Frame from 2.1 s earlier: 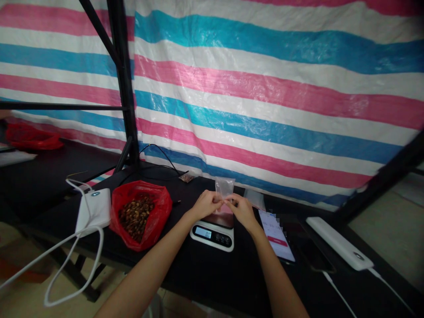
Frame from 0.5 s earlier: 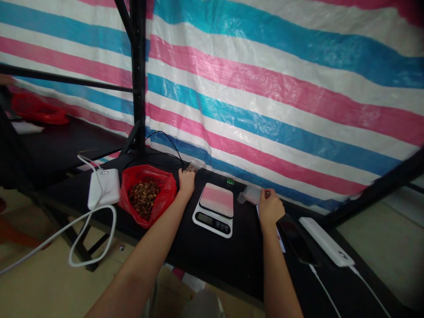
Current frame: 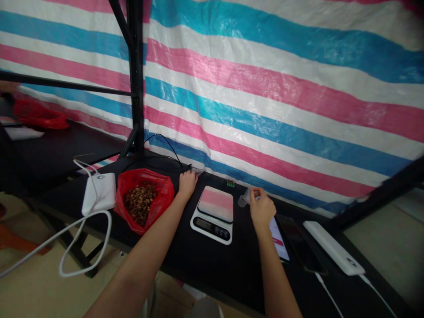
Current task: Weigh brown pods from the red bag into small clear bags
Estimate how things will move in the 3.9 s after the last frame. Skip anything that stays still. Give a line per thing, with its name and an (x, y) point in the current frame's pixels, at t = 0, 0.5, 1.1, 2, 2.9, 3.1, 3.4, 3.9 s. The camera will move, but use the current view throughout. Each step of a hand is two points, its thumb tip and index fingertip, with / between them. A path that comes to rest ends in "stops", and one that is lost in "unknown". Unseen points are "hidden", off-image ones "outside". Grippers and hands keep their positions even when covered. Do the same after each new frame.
small clear zip bag: (197, 171) (235, 184) (228, 186) (219, 202) (190, 207) (173, 192) (148, 177) (133, 185)
left hand: (198, 175)/(196, 173) (228, 182)/(228, 189) (230, 183)/(228, 191) (222, 194)/(218, 204) (191, 189)/(195, 194) (172, 178)/(178, 183) (141, 170)/(145, 171) (134, 176)/(139, 168)
right hand: (252, 189)/(253, 192) (238, 187)/(236, 187) (235, 193)/(231, 187) (220, 199)/(219, 208) (196, 198)/(199, 204) (192, 187)/(191, 185) (162, 177)/(157, 182) (144, 181)/(146, 182)

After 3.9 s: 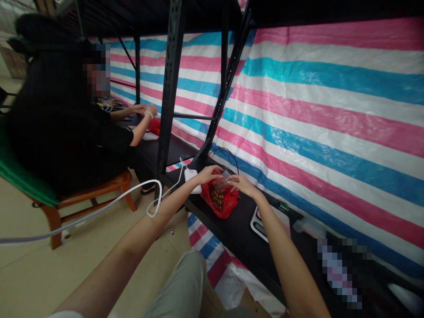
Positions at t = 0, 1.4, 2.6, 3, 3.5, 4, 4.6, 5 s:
small clear zip bag: (222, 182) (222, 176) (223, 171) (224, 172) (242, 191) (268, 215) (284, 223) (301, 224)
left hand: (221, 176)/(222, 172) (220, 170)/(219, 170) (227, 176)/(229, 163) (221, 177)/(219, 176) (249, 196)/(252, 192) (283, 217)/(280, 218) (297, 225)/(295, 229) (309, 224)/(306, 228)
right hand: (227, 182)/(225, 182) (228, 175)/(227, 175) (225, 180)/(224, 180) (227, 181)/(226, 180) (246, 183)/(241, 180) (275, 202)/(265, 201) (292, 209)/(276, 209) (305, 213)/(288, 208)

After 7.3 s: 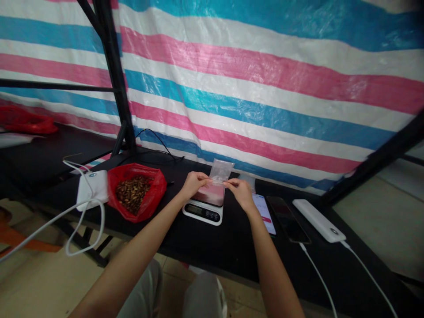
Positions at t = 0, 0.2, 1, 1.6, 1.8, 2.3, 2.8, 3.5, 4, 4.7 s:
small clear zip bag: (220, 173) (219, 173) (221, 171) (219, 175) (221, 174) (217, 174) (212, 175) (248, 180) stops
black smartphone with charging cable: (288, 221) (288, 221) (288, 221) (288, 221) (288, 221) (288, 221) (288, 221) (288, 221) (288, 221) (279, 208)
left hand: (213, 181)/(210, 182) (211, 179)/(210, 181) (214, 180)/(214, 183) (214, 181)/(212, 185) (216, 184)/(215, 185) (213, 183)/(210, 191) (215, 187)/(213, 194) (202, 170)/(203, 176) (199, 171)/(197, 180) (196, 171)/(196, 178)
right hand: (224, 183)/(224, 184) (223, 183)/(222, 185) (222, 183)/(222, 184) (219, 185)/(219, 186) (219, 185)/(218, 186) (217, 184)/(216, 186) (216, 185)/(215, 188) (253, 180)/(262, 174) (277, 183)/(288, 185) (277, 212)/(288, 210)

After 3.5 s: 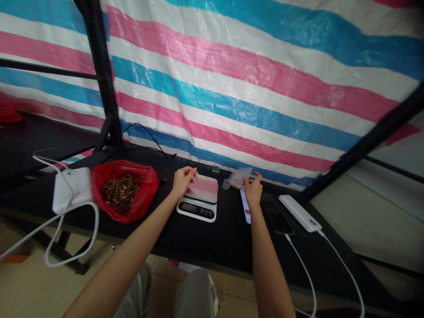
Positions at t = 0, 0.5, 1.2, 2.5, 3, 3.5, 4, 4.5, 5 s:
small clear zip bag: (240, 178) (238, 180) (238, 180) (238, 180) (238, 180) (238, 180) (237, 180) (230, 156) (207, 165)
black smartphone with charging cable: (277, 216) (277, 216) (269, 205) (240, 229) (240, 229) (280, 214) (284, 222) stops
left hand: (197, 168)/(197, 174) (194, 169)/(192, 178) (190, 168)/(190, 175) (193, 168)/(193, 176) (182, 168)/(184, 174) (183, 169)/(185, 174) (182, 167)/(185, 173) (190, 164)/(191, 168) (206, 173)/(206, 176)
right hand: (245, 178)/(253, 172) (267, 181)/(276, 182) (266, 207)/(275, 205) (233, 239)/(247, 235) (235, 239)/(251, 235) (275, 216)/(288, 213) (242, 186)/(241, 183) (235, 168)/(233, 164) (209, 177)/(207, 170)

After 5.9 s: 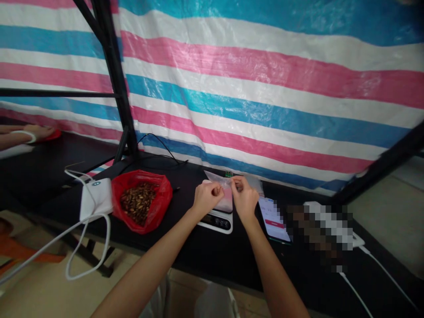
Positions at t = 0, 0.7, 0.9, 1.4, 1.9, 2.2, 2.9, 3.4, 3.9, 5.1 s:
small clear zip bag: (219, 182) (220, 194) (220, 193) (218, 195) (220, 192) (221, 193) (210, 196) stops
small clear plastic cup: hidden hidden hidden hidden (241, 191) (244, 189) (214, 177) (157, 192) (155, 195) (151, 191)
left hand: (220, 189)/(216, 197) (226, 201)/(228, 183) (226, 199)/(224, 179) (224, 197)/(223, 180) (225, 196)/(224, 180) (227, 198)/(221, 172) (111, 232)/(115, 219) (134, 213)/(129, 202) (125, 207)/(129, 203) (116, 204)/(125, 203)
right hand: (230, 182)/(231, 180) (223, 186)/(223, 188) (222, 186)/(223, 186) (218, 188)/(218, 187) (240, 184)/(239, 180) (237, 193)/(245, 181) (205, 181)/(213, 170) (156, 194)/(152, 192) (151, 200)/(150, 194) (145, 200)/(143, 188)

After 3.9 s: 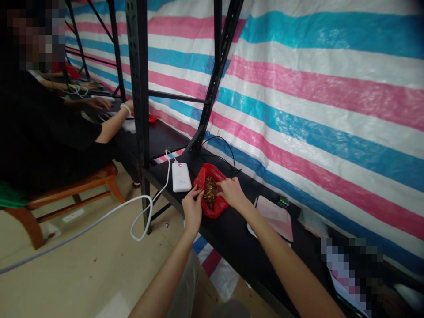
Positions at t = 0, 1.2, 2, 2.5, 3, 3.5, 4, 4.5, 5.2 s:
small clear zip bag: (274, 214) (274, 214) (282, 216) (286, 211) (290, 214) (287, 214) (277, 215) stops
small clear plastic cup: (218, 189) (218, 185) (310, 214) (307, 209) (309, 215) (328, 217) (302, 216) (224, 183) (217, 190)
left hand: (203, 190)/(204, 189) (202, 186)/(204, 188) (287, 230)/(288, 207) (295, 221)/(297, 205) (304, 223)/(303, 212) (299, 225)/(301, 208) (228, 202)/(229, 194) (204, 197)/(193, 182) (202, 189)/(206, 191)
right hand: (219, 193)/(218, 188) (216, 191)/(216, 180) (306, 218)/(306, 208) (307, 217)/(309, 206) (311, 220)/(308, 210) (326, 219)/(330, 209) (301, 219)/(300, 208) (227, 187)/(220, 176) (217, 195)/(212, 188)

